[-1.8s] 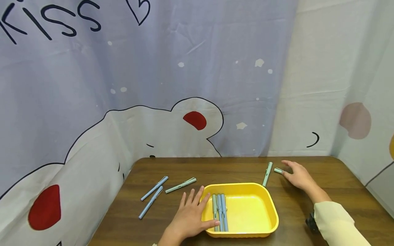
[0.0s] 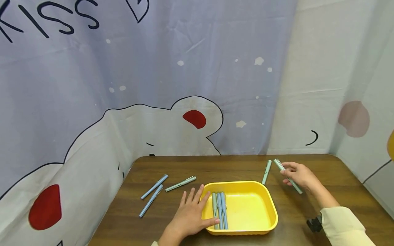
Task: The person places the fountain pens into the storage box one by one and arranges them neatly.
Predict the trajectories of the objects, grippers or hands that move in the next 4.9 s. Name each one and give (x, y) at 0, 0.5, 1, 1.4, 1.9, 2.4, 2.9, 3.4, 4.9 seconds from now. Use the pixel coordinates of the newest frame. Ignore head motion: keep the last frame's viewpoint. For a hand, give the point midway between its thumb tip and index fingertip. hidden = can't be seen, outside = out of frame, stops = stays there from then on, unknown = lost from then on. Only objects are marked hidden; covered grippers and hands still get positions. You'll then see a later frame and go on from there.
light green fountain pen: (288, 176) (277, 181) (266, 184) (256, 189) (245, 198) (238, 206) (235, 207) (233, 209) (232, 210)
right hand: (277, 167) (267, 172) (256, 177) (247, 182) (237, 192) (232, 201) (228, 204) (226, 206) (228, 210)

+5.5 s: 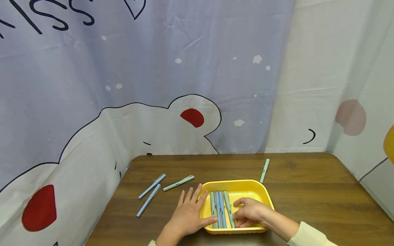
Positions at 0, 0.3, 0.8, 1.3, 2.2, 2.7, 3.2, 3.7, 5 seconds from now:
light green fountain pen: (265, 171) (265, 171) (265, 171) (265, 171) (265, 171) (265, 172) (270, 173) (274, 173) (273, 178)
right hand: (230, 211) (233, 205) (248, 178) (262, 164) (265, 158) (263, 160) (263, 164) (268, 163) (264, 166)

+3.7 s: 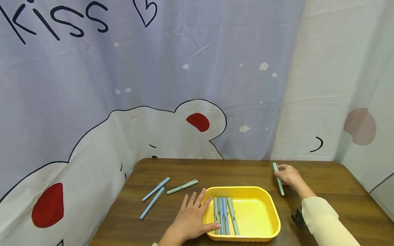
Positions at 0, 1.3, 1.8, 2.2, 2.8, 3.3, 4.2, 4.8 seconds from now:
light green fountain pen: (279, 180) (277, 183) (267, 194) (260, 201) (253, 207) (250, 209) (245, 212) (243, 212)
right hand: (273, 169) (269, 172) (260, 184) (253, 190) (246, 198) (244, 200) (237, 206) (236, 208)

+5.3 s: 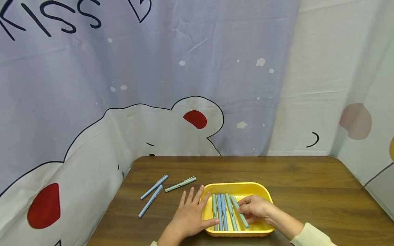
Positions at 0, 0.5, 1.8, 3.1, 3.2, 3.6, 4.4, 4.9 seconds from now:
right hand: (235, 207) (237, 207) (256, 196) (257, 206) stops

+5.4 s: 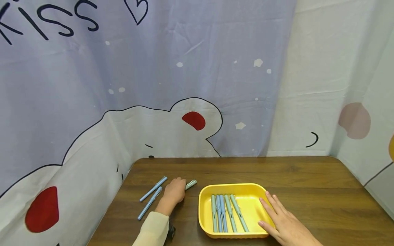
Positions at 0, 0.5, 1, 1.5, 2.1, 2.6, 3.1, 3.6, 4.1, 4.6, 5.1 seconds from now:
light green fountain pen: (184, 189) (186, 190) (194, 195) (207, 200) (220, 207) (230, 207) (238, 207) (241, 206) (246, 208) (252, 209) (255, 209)
left hand: (183, 187) (188, 188) (198, 191) (211, 194) (225, 201) (233, 201) (238, 200) (242, 199) (245, 202) (252, 206) (255, 207)

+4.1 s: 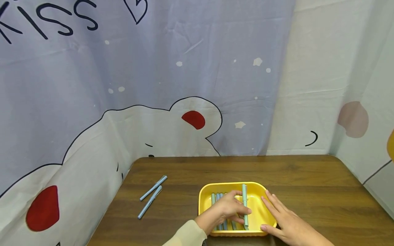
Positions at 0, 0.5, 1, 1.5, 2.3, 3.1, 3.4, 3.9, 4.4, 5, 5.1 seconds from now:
light green fountain pen: (246, 207) (252, 208) (255, 208) (258, 211) stops
left hand: (245, 201) (252, 205) (255, 206) (257, 209) (248, 205) (218, 192) (199, 188) (172, 191) (158, 194) (152, 198) (152, 198)

